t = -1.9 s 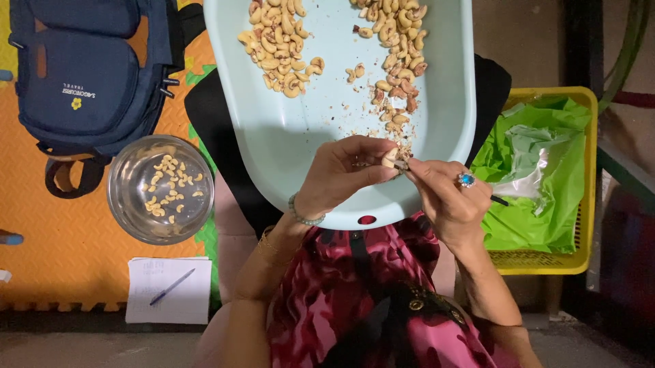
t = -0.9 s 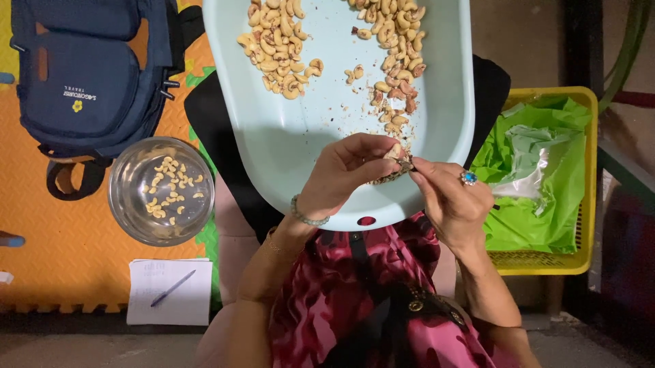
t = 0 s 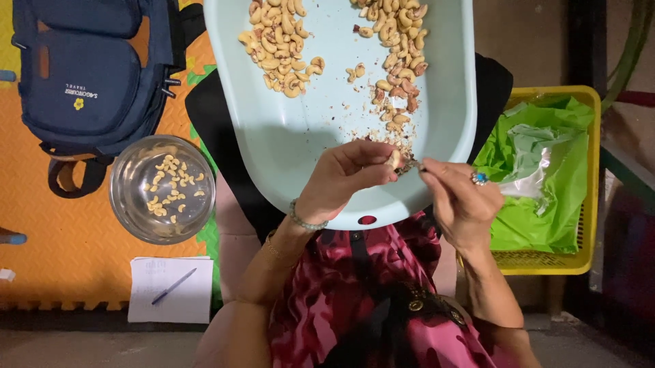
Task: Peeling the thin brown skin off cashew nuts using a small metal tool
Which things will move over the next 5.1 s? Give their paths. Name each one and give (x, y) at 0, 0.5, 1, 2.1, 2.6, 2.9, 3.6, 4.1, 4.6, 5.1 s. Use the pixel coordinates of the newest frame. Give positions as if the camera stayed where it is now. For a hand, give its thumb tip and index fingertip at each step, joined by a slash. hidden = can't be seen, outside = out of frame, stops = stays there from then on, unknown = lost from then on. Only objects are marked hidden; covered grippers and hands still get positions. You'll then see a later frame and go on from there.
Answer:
small metal peeling knife: (416, 165) (418, 163) (416, 163) (433, 155) (432, 141) (445, 133) (449, 134) (445, 134) (436, 134) (431, 149)
cashew nut: hidden hidden hidden (393, 108) (408, 143) hidden hidden hidden hidden hidden
cashew nut: hidden hidden hidden hidden hidden hidden hidden (392, 31) (397, 105) (408, 144)
left hand: (389, 174)/(393, 150) (206, 177)/(198, 165) (153, 169)/(130, 162) (396, 116)/(397, 103) (398, 143)/(406, 135) (375, 82)/(380, 83) (387, 35)/(392, 11) (389, 39)/(394, 26) (389, 103)/(402, 91) (406, 149)/(415, 129)
right hand: (425, 170)/(425, 164) (425, 167)/(423, 160) (423, 167)/(421, 161) (414, 163)/(428, 141) (416, 147)/(415, 140) (429, 145)/(429, 132) (434, 150)/(435, 133) (430, 150)/(431, 134) (423, 145)/(427, 128) (410, 151)/(421, 133)

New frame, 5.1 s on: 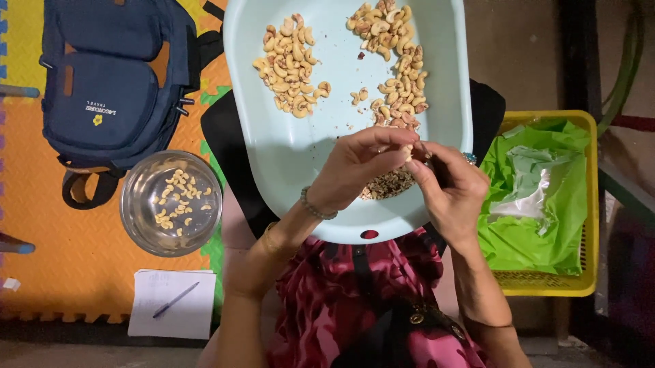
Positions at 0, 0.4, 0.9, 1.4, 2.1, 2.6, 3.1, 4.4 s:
small metal peeling knife: (429, 159) (422, 162) (426, 163) (412, 167) (412, 164) (413, 166) (418, 164) (408, 164)
left hand: (404, 158)/(413, 139) (392, 169)/(406, 145) (394, 173)/(408, 143) (397, 181)/(404, 145) (394, 175)/(398, 148) stops
right hand: (409, 161)/(419, 143) (411, 169)/(412, 152) (426, 171)/(421, 153) (419, 171)/(410, 160) (422, 167)/(408, 159) (422, 170)/(412, 159) (427, 170)/(413, 165) (416, 174)/(416, 163)

